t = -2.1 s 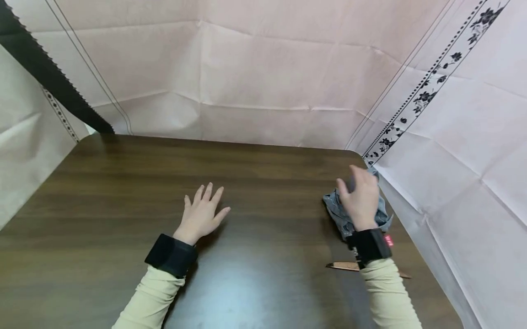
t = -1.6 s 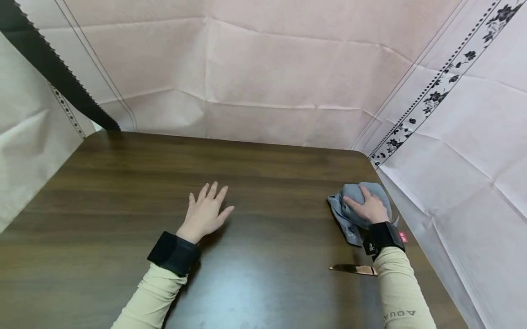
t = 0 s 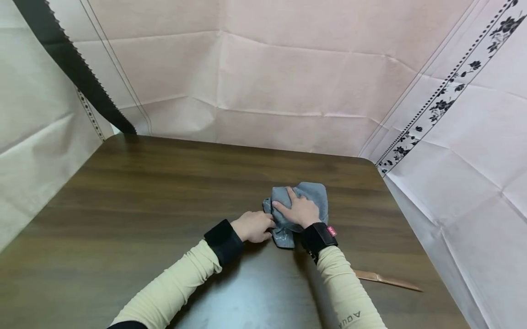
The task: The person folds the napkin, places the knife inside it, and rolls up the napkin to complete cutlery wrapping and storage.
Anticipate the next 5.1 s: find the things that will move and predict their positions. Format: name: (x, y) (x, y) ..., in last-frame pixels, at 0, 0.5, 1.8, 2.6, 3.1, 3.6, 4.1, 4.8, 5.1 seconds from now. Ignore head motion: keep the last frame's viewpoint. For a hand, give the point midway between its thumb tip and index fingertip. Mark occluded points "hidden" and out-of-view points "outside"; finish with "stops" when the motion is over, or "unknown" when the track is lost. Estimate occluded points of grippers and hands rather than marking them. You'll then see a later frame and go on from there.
gray-blue cloth napkin: (296, 211) (279, 206) (260, 205) (253, 205) (256, 204) (247, 215) (253, 205) (253, 197) (258, 202)
left hand: (271, 234) (255, 231) (203, 220) (239, 230) (243, 240) (210, 262) (205, 221) (179, 157) (170, 164)
right hand: (280, 194) (286, 201) (324, 212) (302, 208) (278, 215) (279, 213) (282, 219) (304, 245) (322, 249)

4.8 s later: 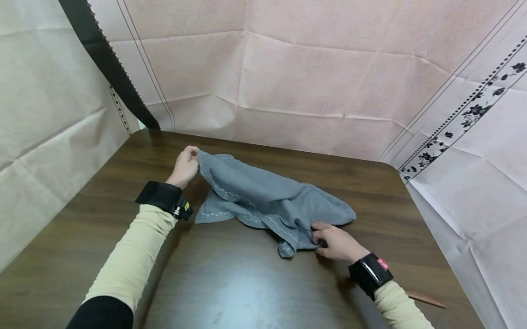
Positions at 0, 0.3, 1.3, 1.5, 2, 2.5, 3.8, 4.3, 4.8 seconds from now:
gray-blue cloth napkin: (268, 198) (272, 203) (272, 202) (273, 201) (271, 201) (264, 207) (261, 215) stops
left hand: (198, 154) (189, 160) (227, 169) (253, 208) (249, 234) (234, 248) (222, 225) (230, 210) (231, 213)
right hand: (317, 249) (335, 254) (321, 218) (291, 233) (294, 234) (310, 199) (301, 213) (308, 219) (315, 215)

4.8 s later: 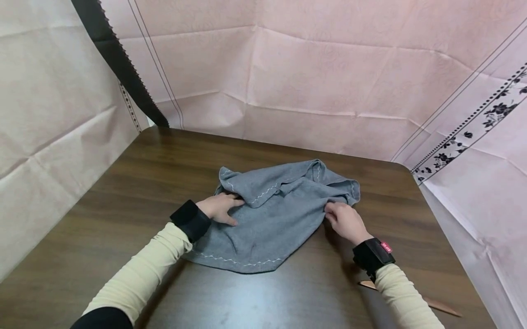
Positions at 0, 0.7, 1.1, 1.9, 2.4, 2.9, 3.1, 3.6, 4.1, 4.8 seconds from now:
gray-blue cloth napkin: (271, 212) (270, 210) (271, 214) (276, 225) (273, 227) (271, 224) (271, 224) (270, 229) (269, 227) (268, 241)
left hand: (238, 213) (238, 214) (238, 213) (228, 210) (234, 196) (236, 165) (235, 165) (227, 191) (223, 199) (216, 202)
right hand: (325, 216) (312, 209) (323, 232) (350, 283) (321, 234) (317, 245) (317, 247) (312, 209) unknown

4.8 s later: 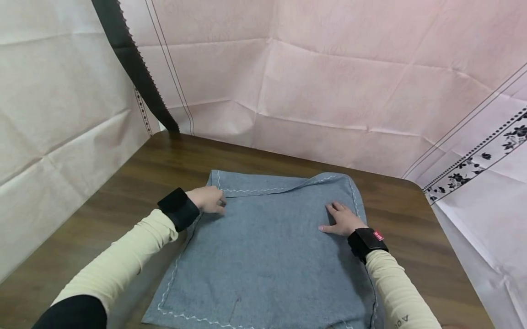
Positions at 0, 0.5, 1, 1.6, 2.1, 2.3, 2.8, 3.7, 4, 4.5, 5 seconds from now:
gray-blue cloth napkin: (274, 252) (274, 243) (278, 234) (277, 239) (277, 235) (278, 235) (281, 238) (282, 240) (283, 240) stops
left hand: (224, 209) (232, 180) (237, 172) (232, 207) (217, 224) (216, 228) (194, 303) (200, 281) (203, 273) (215, 253) (229, 240)
right hand: (321, 217) (321, 217) (322, 217) (349, 234) (361, 267) (360, 279) (358, 316) (317, 292) (257, 277) (219, 266) (237, 255)

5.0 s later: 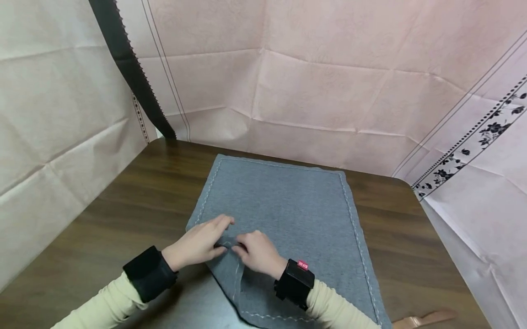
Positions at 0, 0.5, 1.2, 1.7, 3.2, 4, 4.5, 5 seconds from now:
gray-blue cloth napkin: (282, 236) (288, 234) (292, 230) (295, 227) (303, 219) (307, 214) (308, 212) (313, 210)
left hand: (228, 237) (233, 258) (245, 258) (252, 254) (262, 246) (272, 240) unknown
right hand: (236, 251) (269, 231) (292, 217) (304, 208) (326, 203) (335, 187) (341, 181) (347, 179)

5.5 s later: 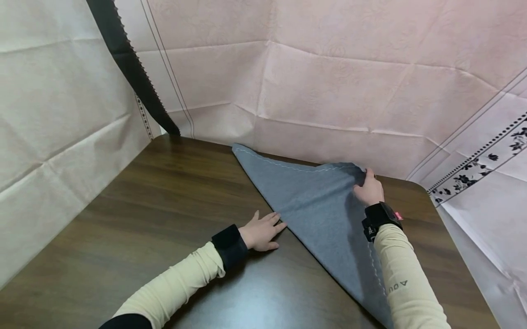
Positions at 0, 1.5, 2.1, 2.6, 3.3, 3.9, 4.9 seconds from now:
gray-blue cloth napkin: (323, 213) (314, 211) (299, 210) (297, 210) (299, 209) (295, 212) (287, 220)
left hand: (281, 235) (270, 213) (263, 226) (262, 226) (231, 190) (218, 201) (222, 224)
right hand: (361, 177) (331, 230) (315, 198) (309, 187) (347, 268) (351, 265) (335, 248)

